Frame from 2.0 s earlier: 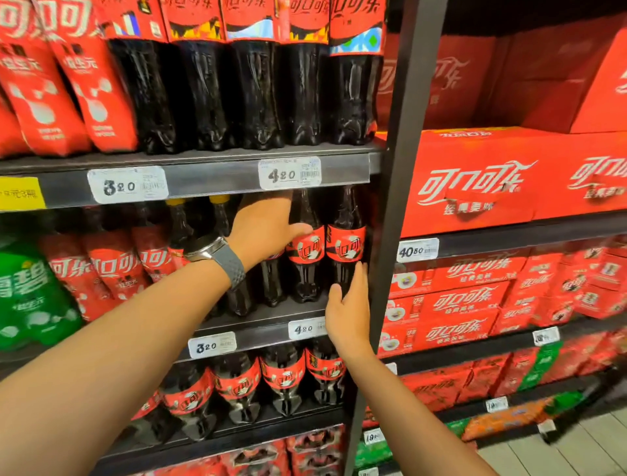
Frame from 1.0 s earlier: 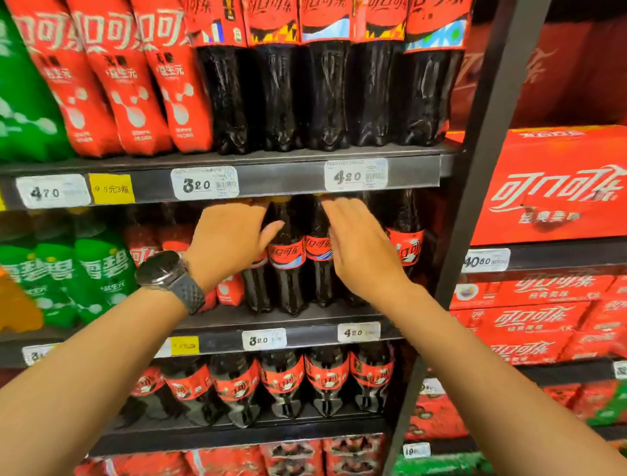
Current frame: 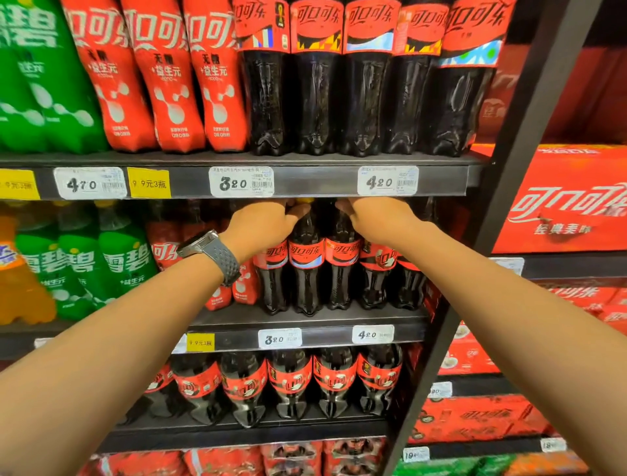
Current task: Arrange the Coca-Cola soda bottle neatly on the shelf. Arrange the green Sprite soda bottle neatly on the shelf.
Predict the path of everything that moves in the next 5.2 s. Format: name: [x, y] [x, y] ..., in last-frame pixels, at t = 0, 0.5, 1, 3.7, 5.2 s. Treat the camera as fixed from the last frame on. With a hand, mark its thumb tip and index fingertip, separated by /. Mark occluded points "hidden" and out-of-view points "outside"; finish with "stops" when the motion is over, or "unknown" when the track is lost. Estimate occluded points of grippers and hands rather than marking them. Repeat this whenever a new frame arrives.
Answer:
dark Coca-Cola bottle with yellow cap: [342, 260] [343, 259] [345, 286] stops
red-wrapped Coca-Cola bottle: [244, 278] [244, 278] [244, 278] [218, 263] [197, 271]
left hand: [304, 205]/[282, 206] [267, 212]/[269, 206] [210, 213]/[202, 222] [162, 206]/[168, 194] [79, 208]/[77, 219]
right hand: [348, 206]/[339, 198] [343, 203]/[342, 197] [298, 234]/[301, 208] [191, 211]/[191, 200] [100, 208]/[120, 183]

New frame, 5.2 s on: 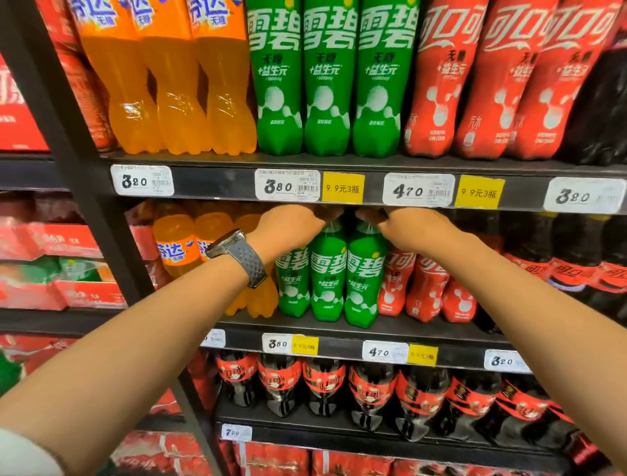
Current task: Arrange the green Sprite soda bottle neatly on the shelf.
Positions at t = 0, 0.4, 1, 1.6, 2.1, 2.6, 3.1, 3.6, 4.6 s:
red-wrapped Coca-Cola bottle: [396, 275] [394, 270] [398, 269] [402, 271] [404, 275] [405, 274] [405, 273] [414, 271] [361, 262]
red-wrapped Coca-Cola bottle: [460, 292] [460, 292] [460, 292] [475, 272] [476, 271] [482, 272] [483, 271] [492, 270] [403, 275]
left hand: [338, 210]/[313, 219] [382, 232]/[346, 226] [377, 223]/[348, 213] [402, 220]/[378, 204] [454, 226]/[439, 193] [457, 204]/[443, 179] [450, 204]/[444, 183] [447, 213]/[428, 192] [176, 222]/[184, 216]
right hand: [360, 211]/[366, 185] [401, 222]/[397, 219] [407, 214]/[393, 193] [452, 195]/[445, 187] [482, 207]/[472, 186] [484, 213]/[475, 194] [501, 220]/[488, 200] [490, 217]/[492, 196] [244, 211]/[261, 222]

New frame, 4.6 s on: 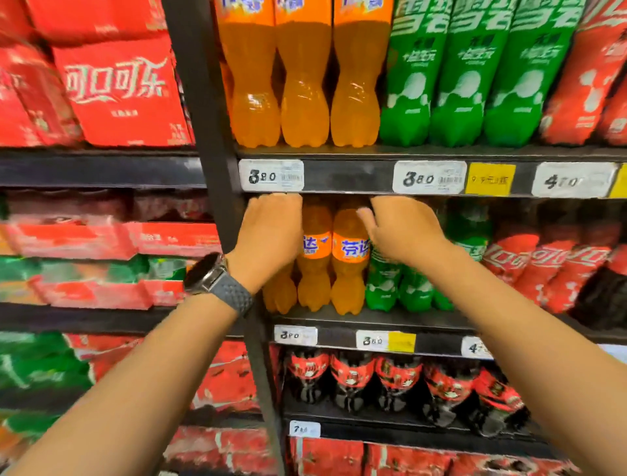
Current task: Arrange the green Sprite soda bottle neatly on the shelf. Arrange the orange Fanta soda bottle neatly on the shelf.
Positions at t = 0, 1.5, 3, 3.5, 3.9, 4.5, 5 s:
orange Fanta bottle: [252, 54] [252, 54] [248, 43] [247, 45] [245, 42] [246, 41] [257, 78]
orange Fanta bottle: [359, 54] [359, 54] [361, 41] [361, 37] [360, 33] [364, 24] [398, 12]
left hand: [286, 218]/[292, 212] [216, 181]/[240, 171] outside outside outside outside outside
right hand: [358, 205]/[378, 217] [304, 223]/[301, 205] outside outside outside outside outside

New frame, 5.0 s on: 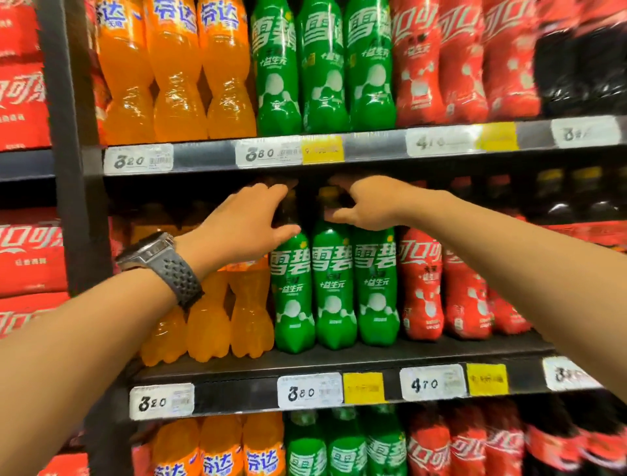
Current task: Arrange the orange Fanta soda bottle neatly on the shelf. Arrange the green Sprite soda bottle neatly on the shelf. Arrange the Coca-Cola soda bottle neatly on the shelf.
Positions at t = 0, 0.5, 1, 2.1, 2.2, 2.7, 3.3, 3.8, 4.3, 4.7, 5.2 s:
left hand: [301, 227]/[285, 202] [328, 207]/[310, 199] [427, 195]/[423, 169] [598, 321]/[564, 289] [598, 321]/[560, 295] [602, 318]/[556, 293] outside outside outside outside outside
right hand: [323, 214]/[328, 180] [369, 187]/[368, 162] [489, 186]/[480, 166] outside outside outside outside outside outside outside outside

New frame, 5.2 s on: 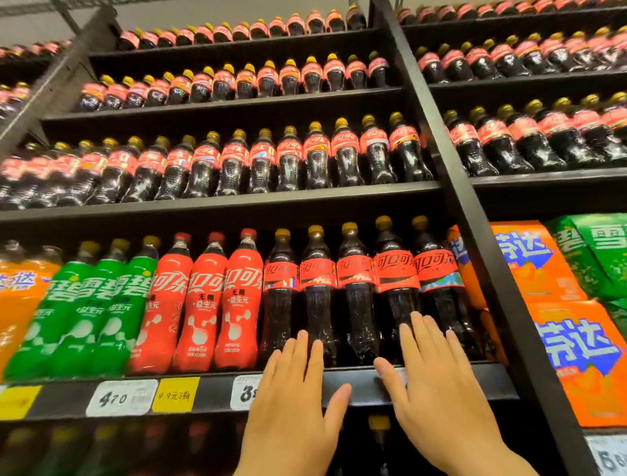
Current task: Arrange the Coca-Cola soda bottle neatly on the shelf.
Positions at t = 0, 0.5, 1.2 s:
left hand: [348, 380]/[317, 321] [220, 391]/[218, 333] [77, 369]/[73, 330]
right hand: [378, 359]/[398, 314] [226, 388]/[250, 328] [138, 380]/[194, 350]

